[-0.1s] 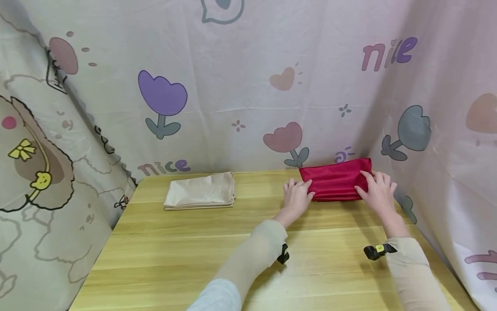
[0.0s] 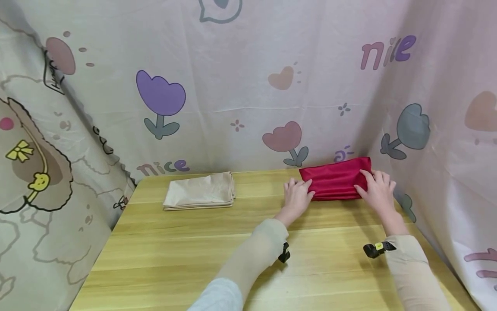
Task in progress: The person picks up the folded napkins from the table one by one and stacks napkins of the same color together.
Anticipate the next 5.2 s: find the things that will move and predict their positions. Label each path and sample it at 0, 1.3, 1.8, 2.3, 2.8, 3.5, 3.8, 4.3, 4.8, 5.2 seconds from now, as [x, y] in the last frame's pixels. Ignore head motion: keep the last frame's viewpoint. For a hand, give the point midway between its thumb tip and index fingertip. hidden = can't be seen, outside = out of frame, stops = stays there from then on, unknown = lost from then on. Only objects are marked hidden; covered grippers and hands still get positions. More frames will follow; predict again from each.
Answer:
left hand: [310, 186] [313, 191] [314, 192] [312, 194] stops
right hand: [357, 179] [356, 180] [354, 181] [354, 183] [357, 185] [368, 187] [368, 186] [368, 182] [363, 180] [358, 179]

